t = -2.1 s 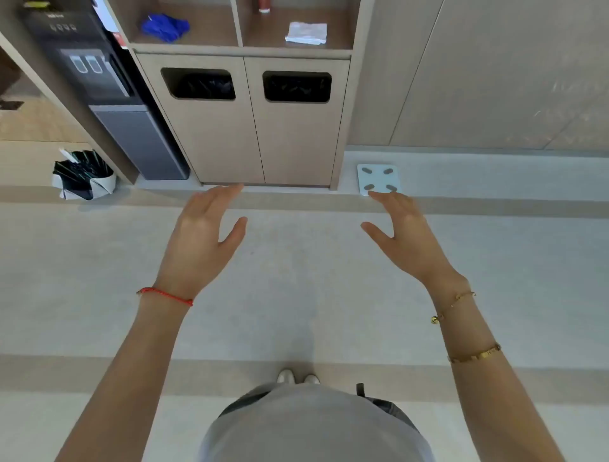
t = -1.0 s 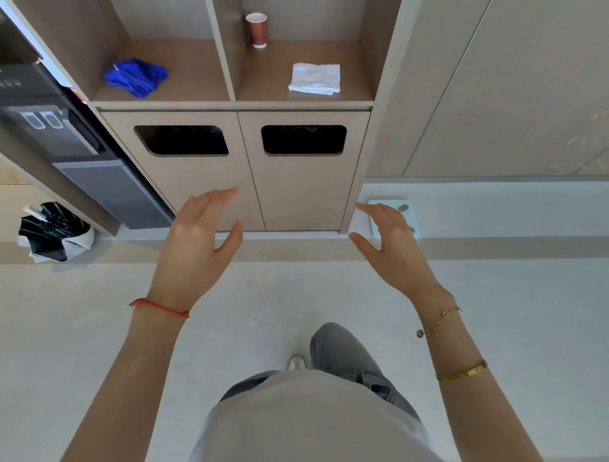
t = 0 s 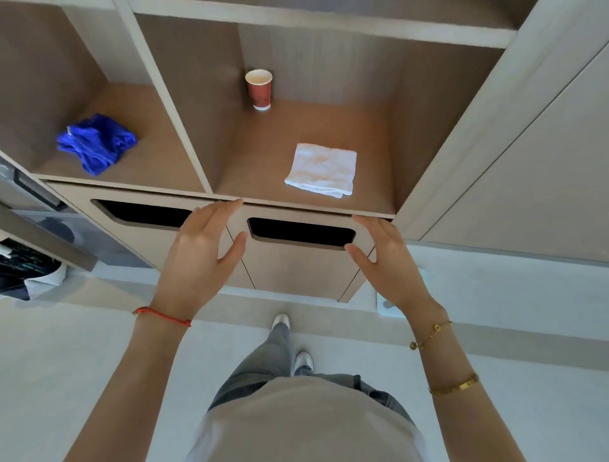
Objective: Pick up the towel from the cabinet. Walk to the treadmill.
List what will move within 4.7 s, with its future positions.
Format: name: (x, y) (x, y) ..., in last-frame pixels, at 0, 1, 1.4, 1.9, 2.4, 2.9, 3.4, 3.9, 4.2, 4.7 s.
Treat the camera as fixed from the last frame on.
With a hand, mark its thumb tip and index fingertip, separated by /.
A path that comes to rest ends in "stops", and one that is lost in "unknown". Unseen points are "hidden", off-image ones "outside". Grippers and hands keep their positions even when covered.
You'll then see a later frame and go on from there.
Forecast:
white towel: (323, 170) (323, 170) (319, 168) (318, 176) (353, 207) (359, 335) outside outside outside hidden
left hand: (241, 235)/(236, 203) (262, 174)/(264, 161) (268, 182)/(268, 170) (269, 183)/(270, 171) (281, 195)/(287, 184) (297, 263)/(313, 252) outside outside outside unknown
right hand: (350, 243)/(355, 217) (319, 170)/(334, 152) (315, 177)/(338, 158) (330, 180)/(337, 168) (357, 222)/(370, 208) (352, 360)/(376, 353) outside outside outside unknown

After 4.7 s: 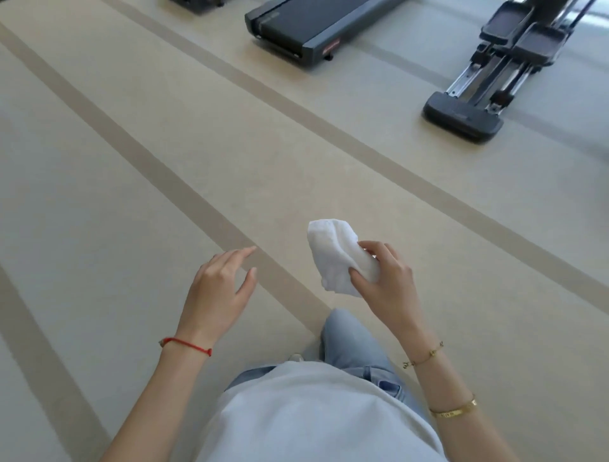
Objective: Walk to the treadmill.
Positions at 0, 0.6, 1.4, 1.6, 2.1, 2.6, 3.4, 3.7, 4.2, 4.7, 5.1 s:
white towel: (338, 255) (393, 88) outside outside outside outside outside outside outside outside outside
left hand: (249, 271)/(250, 251) (330, 92)/(330, 82) outside outside outside outside outside outside outside outside outside
right hand: (355, 269)/(359, 247) (405, 95)/(408, 81) outside outside outside outside outside outside outside outside outside

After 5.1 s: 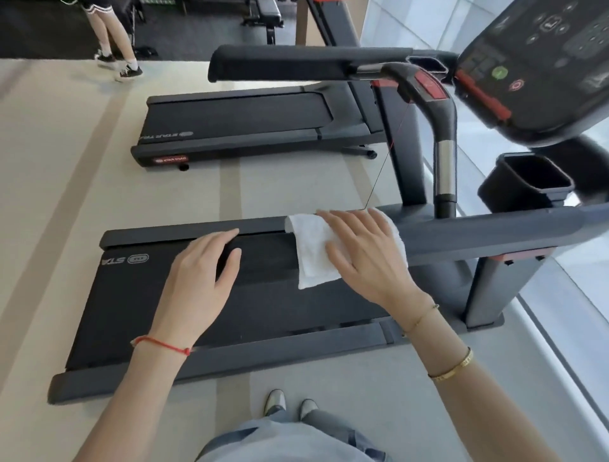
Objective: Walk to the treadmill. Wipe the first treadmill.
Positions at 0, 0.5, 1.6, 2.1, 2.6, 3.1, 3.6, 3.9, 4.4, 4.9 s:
white towel: (331, 248) (325, 245) (263, 247) (304, 244) (379, 239) (403, 238) (386, 239) (356, 241) (306, 245) (277, 247)
left hand: (236, 254)/(235, 233) (234, 249)/(231, 230) (212, 257)/(211, 236) (241, 244)/(247, 231) (302, 228)/(308, 230) (324, 218)/(317, 241) (315, 220)/(307, 240) (270, 231)/(270, 235) (241, 243)/(236, 228) (216, 250)/(216, 231)
right hand: (331, 238)/(324, 212) (308, 226)/(333, 237) (242, 222)/(273, 238) (296, 223)/(312, 242) (381, 219)/(386, 227) (398, 236)/(396, 222) (379, 239)/(372, 221) (338, 231)/(355, 226) (290, 235)/(298, 231) (262, 237)/(272, 232)

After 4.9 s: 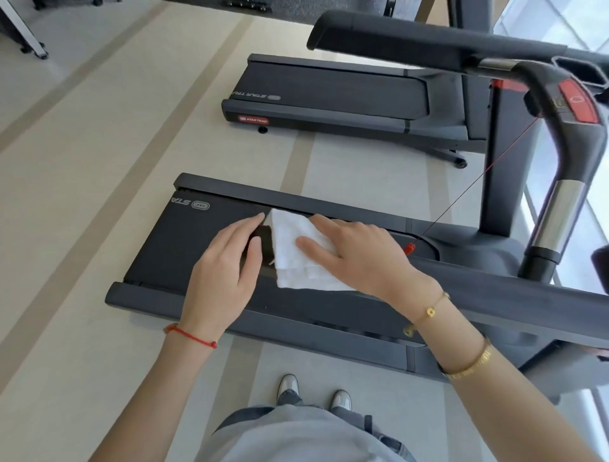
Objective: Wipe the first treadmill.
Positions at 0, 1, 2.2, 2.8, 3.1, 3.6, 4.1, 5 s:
white towel: (316, 252) (489, 290) outside outside outside outside outside outside
left hand: (253, 237)/(260, 216) (422, 268)/(424, 260) outside outside (576, 298)/(564, 296) (539, 294)/(529, 287) (536, 294)/(531, 285) outside
right hand: (302, 239)/(316, 234) (491, 282)/(500, 269) outside outside outside outside outside outside

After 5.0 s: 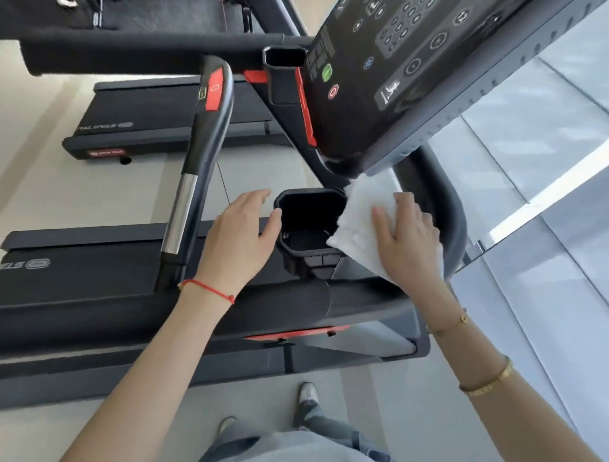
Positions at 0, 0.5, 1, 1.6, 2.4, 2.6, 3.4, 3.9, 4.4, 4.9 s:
white towel: (376, 226) (338, 215) (305, 210) (333, 217) (339, 223) (343, 226) (321, 229) (309, 245) (308, 245) (319, 241)
left hand: (276, 210)/(269, 189) (275, 213)/(277, 204) (282, 217)/(277, 211) (283, 214)/(281, 204) (281, 216)/(280, 208) (282, 216)/(280, 206) (268, 215)/(273, 198) stops
right hand: (377, 209)/(387, 209) (333, 201)/(339, 193) (296, 198)/(288, 182) (333, 213)/(341, 195) (333, 211)/(344, 202) (345, 222)/(350, 212) (300, 236)/(308, 236) (311, 246)/(311, 253) (309, 246)/(310, 253) (303, 231)/(322, 240)

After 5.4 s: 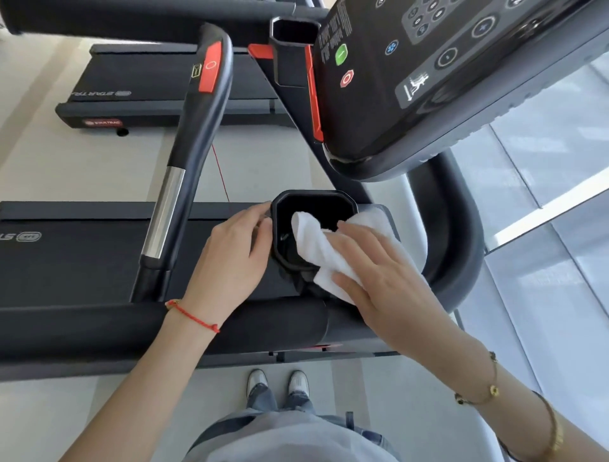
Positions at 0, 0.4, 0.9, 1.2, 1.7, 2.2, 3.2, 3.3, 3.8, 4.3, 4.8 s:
white towel: (335, 252) (349, 222) (329, 230) (331, 225) (302, 214) (315, 215) (343, 231) (325, 228) (318, 240) (320, 244) (318, 247)
left hand: (264, 220)/(274, 203) (275, 226)/(274, 200) (279, 227)/(278, 203) (280, 227)/(277, 203) (279, 227)/(275, 206) (280, 226)/(277, 203) (280, 228)/(276, 204) (279, 231)/(277, 202) (257, 227)/(269, 202) (265, 224)/(275, 201) (268, 224)/(274, 204)
right hand: (337, 271)/(326, 237) (336, 225)/(359, 202) (328, 231)/(325, 201) (329, 224)/(334, 176) (290, 204)/(271, 177) (310, 205)/(305, 166) (343, 234)/(352, 201) (324, 235)/(328, 187) (301, 245)/(288, 224) (301, 257)/(313, 250) (293, 240)/(322, 251)

